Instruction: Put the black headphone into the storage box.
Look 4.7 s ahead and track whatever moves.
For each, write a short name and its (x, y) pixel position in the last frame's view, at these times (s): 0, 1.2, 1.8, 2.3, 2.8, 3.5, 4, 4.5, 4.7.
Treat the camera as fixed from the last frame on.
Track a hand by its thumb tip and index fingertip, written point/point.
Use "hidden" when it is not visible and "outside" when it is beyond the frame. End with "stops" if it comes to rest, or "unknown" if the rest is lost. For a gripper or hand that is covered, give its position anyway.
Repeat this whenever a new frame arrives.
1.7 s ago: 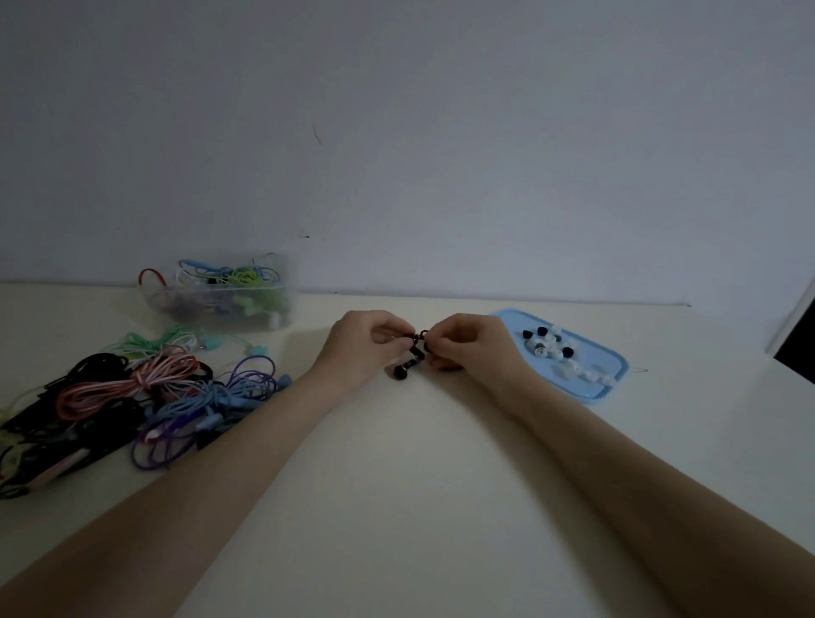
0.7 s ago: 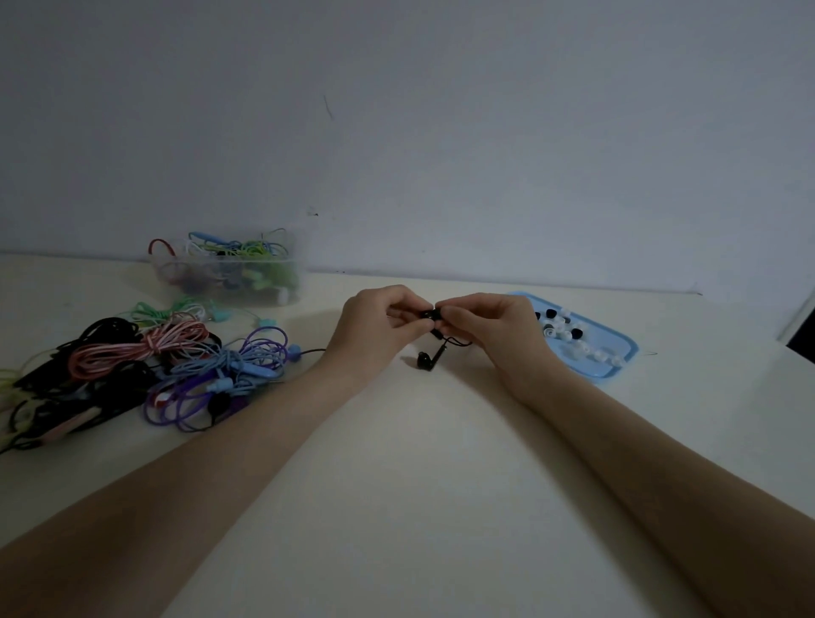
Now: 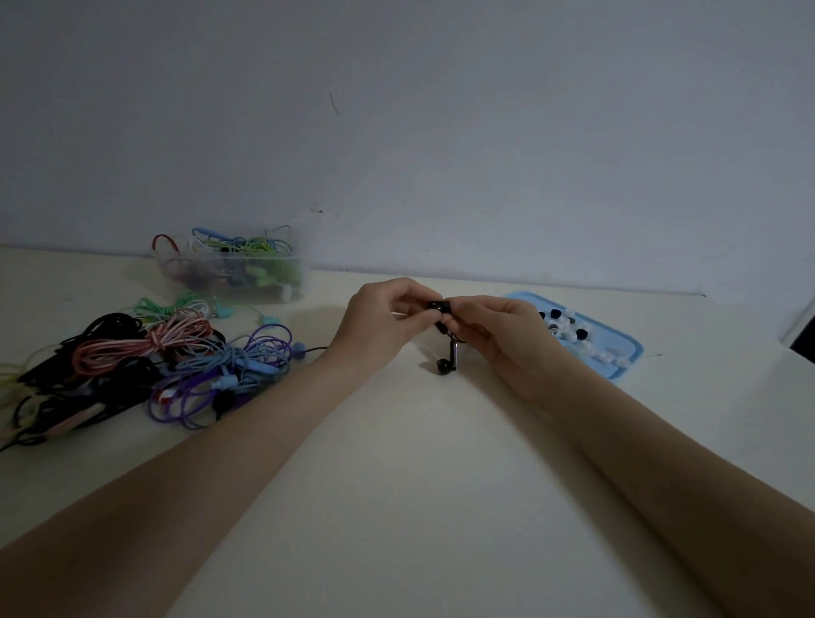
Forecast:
black ear tip: (444, 307) (433, 364) (433, 325) (433, 312) (442, 305) (447, 306) (448, 302) (447, 312) (448, 310)
left hand: (435, 314)/(442, 302) (442, 376)/(444, 365) (431, 313)/(440, 320) (430, 304)/(433, 309) (435, 306)/(425, 310) (440, 311)/(433, 300) (441, 310)/(438, 298) (439, 317)/(437, 303) (440, 321)/(439, 302)

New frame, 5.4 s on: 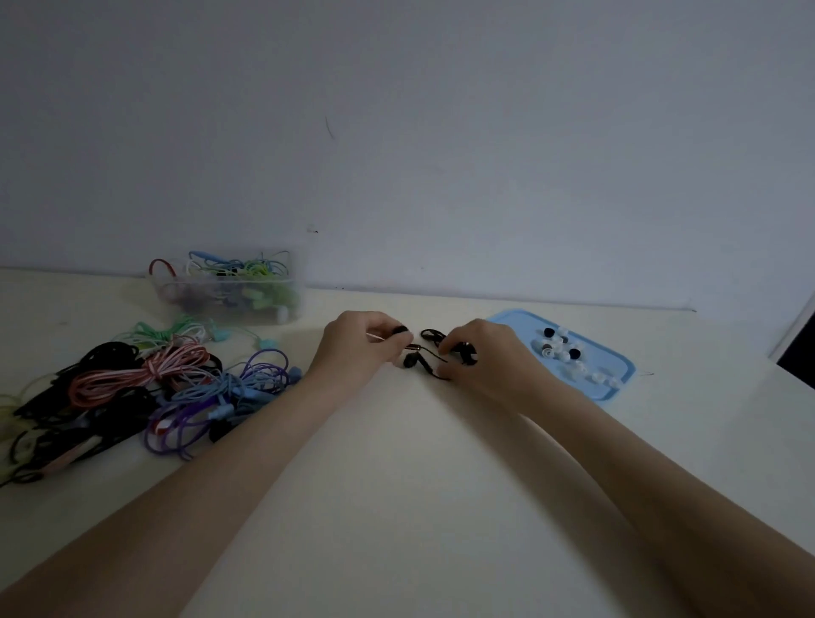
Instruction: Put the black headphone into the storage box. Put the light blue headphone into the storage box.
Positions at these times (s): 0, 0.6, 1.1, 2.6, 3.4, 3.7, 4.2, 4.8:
black earphones: (433, 347) (335, 223) (254, 251) (255, 263) stops
light blue earphones: (222, 391) (222, 391) (222, 391) (326, 249) (440, 330) (453, 333) (465, 331) (460, 332)
black ear tip: (549, 333) (549, 333) (549, 333) (549, 333) (549, 333) (549, 333) (521, 317) (484, 297)
left hand: (408, 336)/(410, 335) (299, 206)/(305, 202) (237, 237)/(248, 237) (234, 245)/(235, 216) (413, 309)/(409, 291) (437, 313)/(441, 300) (459, 320)/(453, 311) (446, 320)/(450, 311)
right hand: (437, 364)/(438, 346) (334, 210)/(329, 214) (264, 249)/(262, 250) (349, 261)/(343, 265) (458, 332)/(472, 351) (516, 291)/(516, 305) (554, 324)/(550, 320) (490, 295)/(483, 294)

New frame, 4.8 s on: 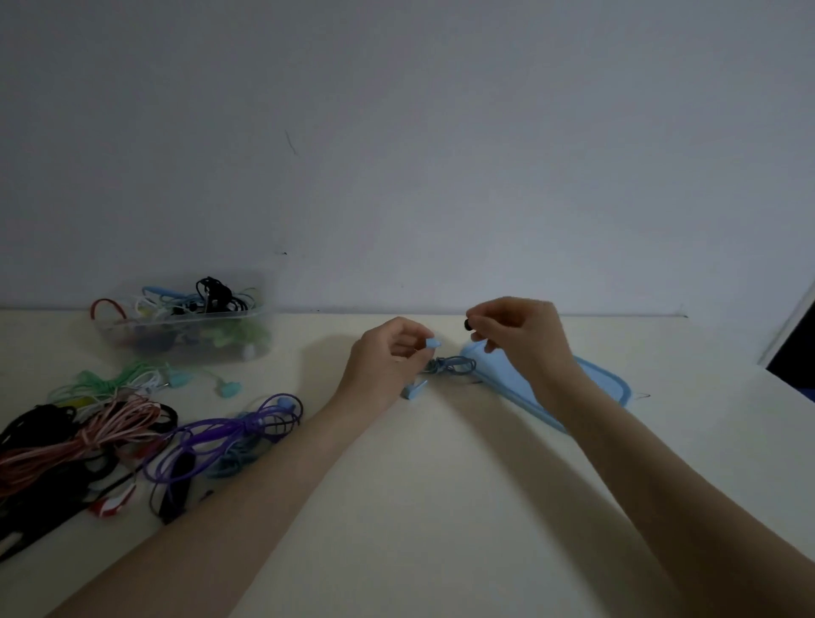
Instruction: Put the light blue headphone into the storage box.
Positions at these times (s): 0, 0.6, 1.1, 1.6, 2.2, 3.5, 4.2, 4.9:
light blue earphones: (444, 366) (453, 360) (452, 357) (428, 363) (413, 369) (410, 373) stops
blue plastic lid: (548, 385) (548, 385) (548, 385) (502, 359) (459, 372) stops
black ear tip: (469, 325) (438, 341) stops
left hand: (428, 350)/(432, 341) (451, 360)/(454, 353) (444, 356)/(446, 350) (426, 337)/(426, 334) (415, 337)/(419, 329) (422, 342)/(428, 327) stops
right hand: (476, 321)/(468, 321) (527, 370)/(534, 364) (537, 347)/(523, 343) (466, 356)/(437, 354) (436, 334)/(427, 334) (438, 337)/(426, 330) (436, 335)/(423, 332) (439, 338)/(432, 338)

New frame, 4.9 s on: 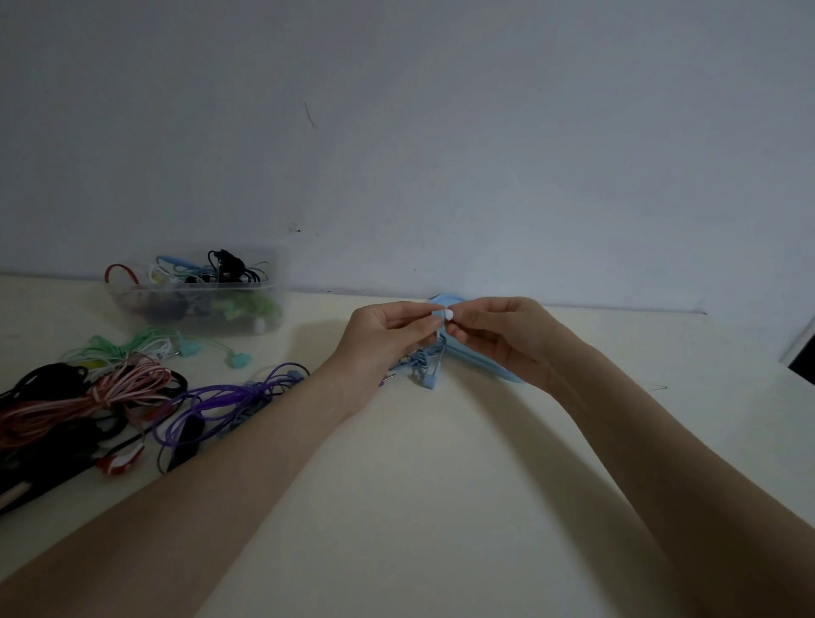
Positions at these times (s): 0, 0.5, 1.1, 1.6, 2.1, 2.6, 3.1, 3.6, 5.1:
light blue earphones: (424, 359) (424, 359) (424, 358) (422, 357) (423, 363) (426, 364) (420, 353) (416, 337) (428, 344)
white ear tip: (448, 315) (447, 317) (442, 315) (444, 320) (445, 325) (435, 328) (424, 318) (413, 309) hidden
white ear tip: hidden hidden hidden hidden hidden (491, 314) hidden hidden (442, 321)
left hand: (439, 319)/(445, 308) (439, 324)/(443, 314) (437, 323)/(440, 315) (436, 321)/(437, 298) (443, 333)/(452, 318) (449, 343)/(435, 325) (425, 324)/(409, 313) (414, 311)/(422, 302) (442, 329)/(429, 325)
right hand: (453, 317)/(445, 315) (449, 317)/(445, 320) (450, 315)/(444, 314) (469, 293)/(461, 302) (495, 322)/(506, 327) (500, 314)/(489, 313) (442, 356)/(436, 358) (443, 344)/(433, 344) (445, 327)/(438, 328)

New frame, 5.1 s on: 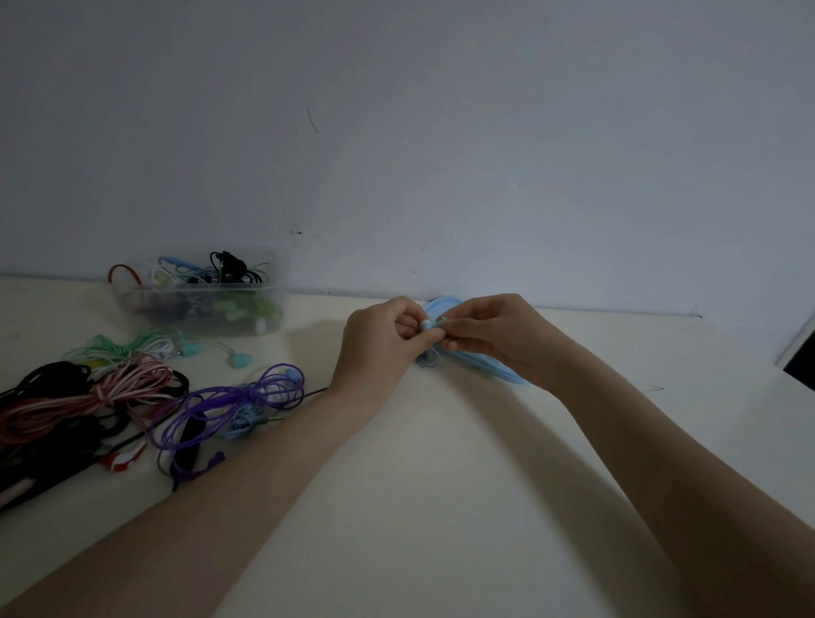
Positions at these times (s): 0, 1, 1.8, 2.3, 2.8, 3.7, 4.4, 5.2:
light blue earphones: (428, 344) (426, 347) (425, 351) (426, 352) (427, 354) (427, 356) (426, 352) (434, 362)
white ear tip: hidden (417, 322) (416, 324) (417, 324) (419, 325) (423, 325) (416, 322) (439, 371)
right hand: (445, 328)/(437, 329) (451, 315)/(441, 314) (451, 320)/(444, 315) (449, 322)/(443, 316) (452, 328)/(443, 324) (458, 329)/(448, 324) (446, 327)/(442, 322) (425, 331)/(425, 330)

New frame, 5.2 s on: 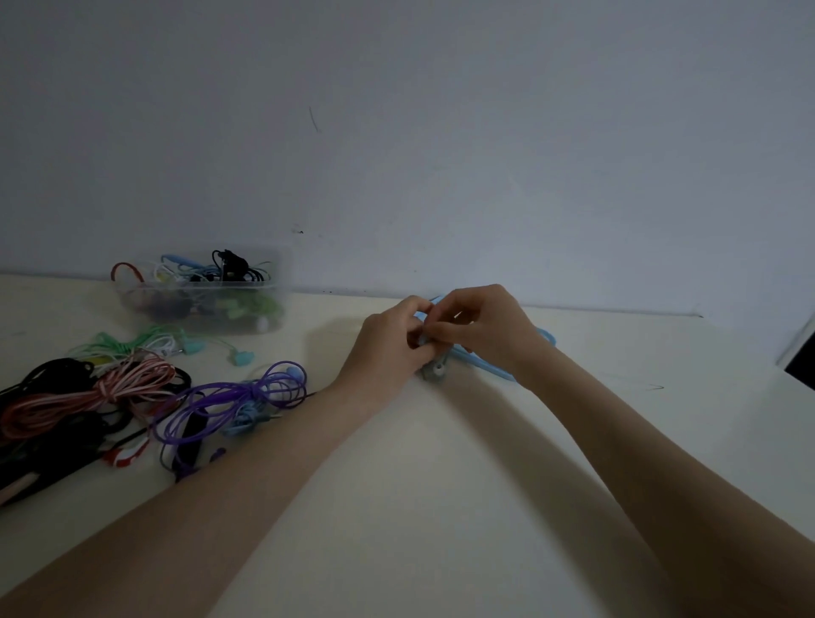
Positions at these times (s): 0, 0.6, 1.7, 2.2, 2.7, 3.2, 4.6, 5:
light blue earphones: (434, 361) (431, 347) (419, 347) (422, 340) (420, 348) (281, 199) (240, 263) (240, 263)
purple earphones: (229, 399) (229, 399) (229, 399) (229, 399) (229, 399) (229, 399) (255, 373) (317, 304)
blue-grey bundled earphones: (242, 418) (242, 418) (242, 418) (242, 418) (242, 418) (242, 418) (242, 418) (343, 369)
white ear tip: (445, 314) (443, 312) (419, 304) (419, 309) hidden hidden hidden hidden
left hand: (447, 343)/(440, 317) (433, 324)/(436, 314) (409, 309)/(420, 286) (412, 310)/(422, 299) (402, 355)/(412, 334) (241, 207)/(276, 186) (274, 377)/(286, 356) (327, 325)/(338, 309)
right hand: (426, 330)/(426, 329) (454, 313)/(446, 312) (437, 365)/(427, 357) (452, 315)/(447, 310) (426, 348)/(409, 334) (288, 200)/(292, 197) (295, 373)/(297, 371) (365, 293)/(357, 301)

